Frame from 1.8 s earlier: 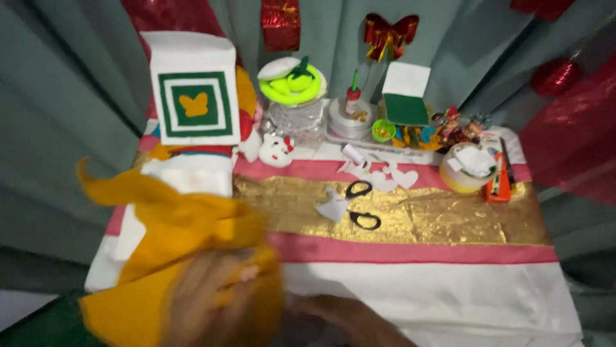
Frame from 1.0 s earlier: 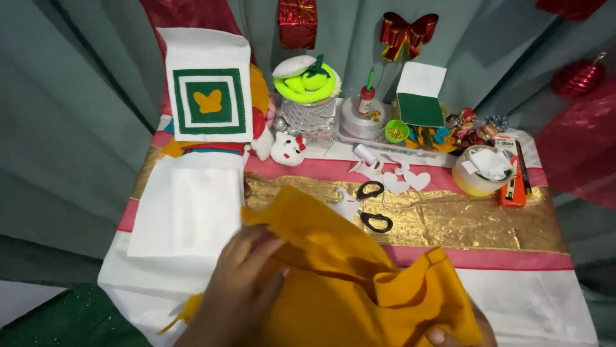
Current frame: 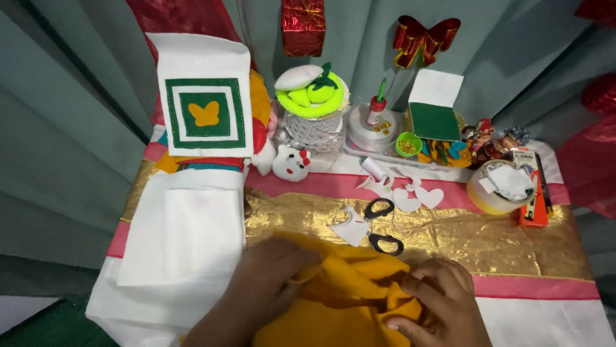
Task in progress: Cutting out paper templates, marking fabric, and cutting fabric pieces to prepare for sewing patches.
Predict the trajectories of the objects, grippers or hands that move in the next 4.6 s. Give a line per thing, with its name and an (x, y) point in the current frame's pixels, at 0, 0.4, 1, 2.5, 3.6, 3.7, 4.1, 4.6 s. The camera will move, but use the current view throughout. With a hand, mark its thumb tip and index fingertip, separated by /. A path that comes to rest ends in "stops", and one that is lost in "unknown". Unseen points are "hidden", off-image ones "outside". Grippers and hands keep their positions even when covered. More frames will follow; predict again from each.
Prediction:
large yellow felt sheet: (342, 299) (349, 312) (366, 318) (362, 256) (357, 249) (358, 249) (342, 237) (355, 241)
left hand: (308, 274)/(320, 258) (323, 281)/(316, 272) (278, 272)/(291, 247) (314, 180)/(328, 168) (339, 227)/(349, 180) (344, 210)/(352, 177) (331, 169)/(321, 152) (325, 189)/(336, 171)
right hand: (389, 325)/(402, 283) (417, 317)/(427, 315) outside (450, 180)/(443, 179) (434, 200)/(442, 174) (439, 199)/(442, 171) (402, 228)/(389, 195) (452, 193)/(473, 156)

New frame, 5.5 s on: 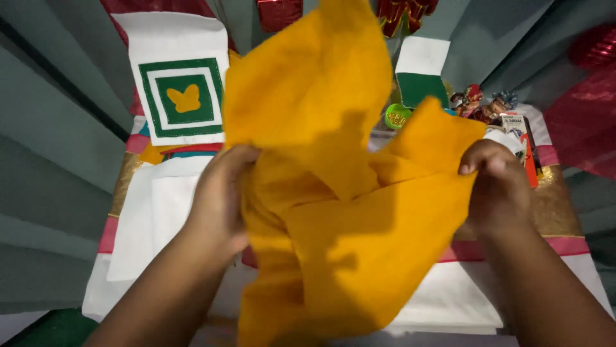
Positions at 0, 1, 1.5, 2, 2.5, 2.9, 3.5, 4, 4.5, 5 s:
large yellow felt sheet: (337, 188) (355, 246) (358, 252) (357, 252) (367, 256) (361, 214) (376, 235) (383, 241) (326, 258) (331, 264)
left hand: (263, 156)/(262, 147) (203, 227)/(195, 199) (189, 236)/(175, 205) (195, 324)/(217, 313) outside/(309, 296) (305, 252)/(294, 237) (277, 289)/(256, 288) (277, 250)/(268, 244) (192, 276)/(174, 238) (364, 242)/(350, 210)
right hand: (478, 171)/(469, 171) (564, 260)/(577, 257) (544, 278)/(535, 278) outside (451, 298)/(434, 268) (456, 178)/(483, 207) (507, 250)/(520, 272) (531, 250)/(531, 231) (433, 270)/(443, 249) (430, 254)/(444, 261)

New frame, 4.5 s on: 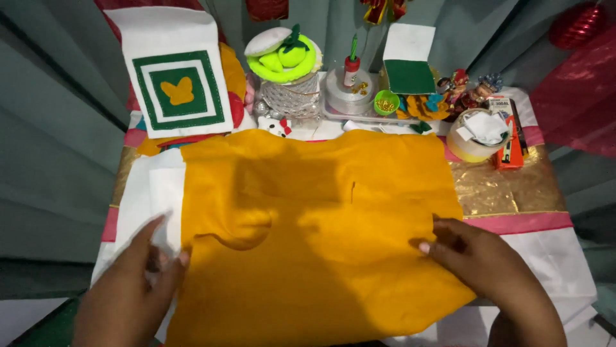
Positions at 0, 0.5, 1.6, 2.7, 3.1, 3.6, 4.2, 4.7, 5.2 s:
large yellow felt sheet: (318, 236) (323, 242) (267, 205) (317, 234) (321, 235) (324, 217) (333, 228) stops
black-handled scissors: hidden hidden (359, 175) (384, 180) (426, 140) (414, 145) (425, 174) (411, 176) (415, 175)
left hand: (189, 254)/(172, 220) (354, 220)/(341, 191) (362, 266)/(371, 267) (366, 222)/(346, 225) (356, 211)/(362, 205) (306, 150)/(313, 142) (315, 154)/(327, 156) stops
right hand: (421, 246)/(431, 227) (417, 230)/(431, 236) (395, 252)/(376, 267) (387, 194)/(377, 164) (422, 164)/(405, 126) (405, 172)/(396, 142) (429, 194)/(402, 171) (421, 191)/(397, 171) (429, 183)/(401, 172)

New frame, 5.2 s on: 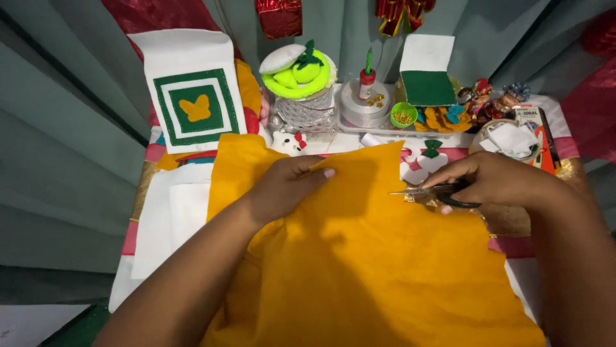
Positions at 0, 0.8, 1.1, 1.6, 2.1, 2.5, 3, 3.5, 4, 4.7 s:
large yellow felt sheet: (351, 255) (352, 258) (351, 260) (348, 257) (348, 261) (346, 263) (341, 265) (338, 271) stops
black-handled scissors: (438, 193) (428, 194) (425, 197) (417, 201) (409, 202) (396, 204) (392, 212) (394, 207) (381, 219) (374, 227)
left hand: (332, 171)/(343, 175) (332, 173)/(343, 173) (335, 176)/(345, 182) (335, 177)/(344, 184) (339, 178)/(351, 180) (337, 178)/(345, 187) (336, 186)/(349, 181) (338, 185)/(352, 182) (338, 186)/(352, 183) (331, 180)/(316, 202)
right hand: (453, 202)/(422, 189) (442, 202)/(412, 190) (438, 206)/(407, 191) (431, 208)/(405, 198) (415, 220)/(424, 201) (409, 215)/(419, 202) (400, 236)/(388, 206) (407, 232)/(397, 204) (375, 239)/(366, 206) (362, 237)/(354, 202)

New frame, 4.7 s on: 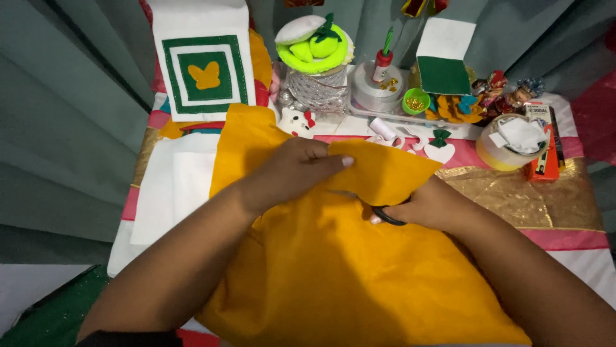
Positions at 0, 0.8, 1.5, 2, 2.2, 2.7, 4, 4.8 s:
large yellow felt sheet: (337, 251) (322, 244) (324, 247) (321, 246) (319, 247) (320, 247) (320, 247) (350, 251)
black-handled scissors: (379, 208) (363, 218) (361, 222) (370, 213) (368, 215) (368, 216) (427, 180) (501, 123)
small yellow felt piece: hidden hidden hidden hidden hidden hidden (367, 164) (463, 119)
left hand: (340, 158)/(323, 180) (345, 145)/(326, 174) (342, 142)/(338, 168) (336, 178)/(368, 145) (335, 180)/(367, 140) (346, 190)/(370, 145) (347, 187)/(367, 150) (359, 289)/(393, 210)
right hand: (366, 219)/(360, 183) (356, 230)/(359, 209) (352, 232)/(349, 225) (362, 223)/(354, 217) (359, 227)/(352, 218) (359, 224)/(352, 214) (385, 191)/(417, 153) (487, 124)/(523, 92)

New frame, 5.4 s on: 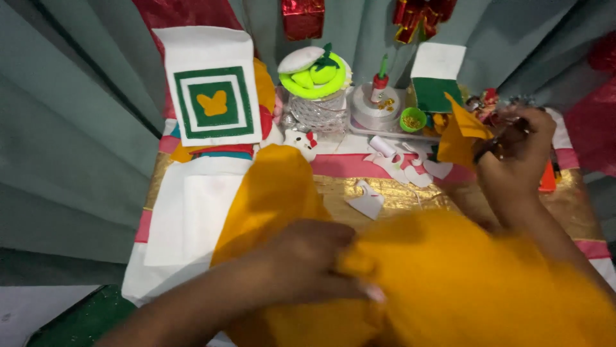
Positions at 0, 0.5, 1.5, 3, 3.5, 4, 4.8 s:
large yellow felt sheet: (385, 270) (304, 243) (184, 204) stops
black-handled scissors: (496, 143) (492, 140) (469, 153) (400, 198) (413, 181) (397, 202) (410, 236)
small yellow felt piece: (460, 135) (456, 137) (428, 165) (378, 193) (379, 190) (376, 192) (382, 199)
right hand: (484, 142)/(510, 114) (479, 141)/(507, 114) (438, 160)/(476, 125) (392, 206)/(390, 184) (399, 190)/(403, 160) (395, 218)/(399, 182) (385, 241)/(403, 208)

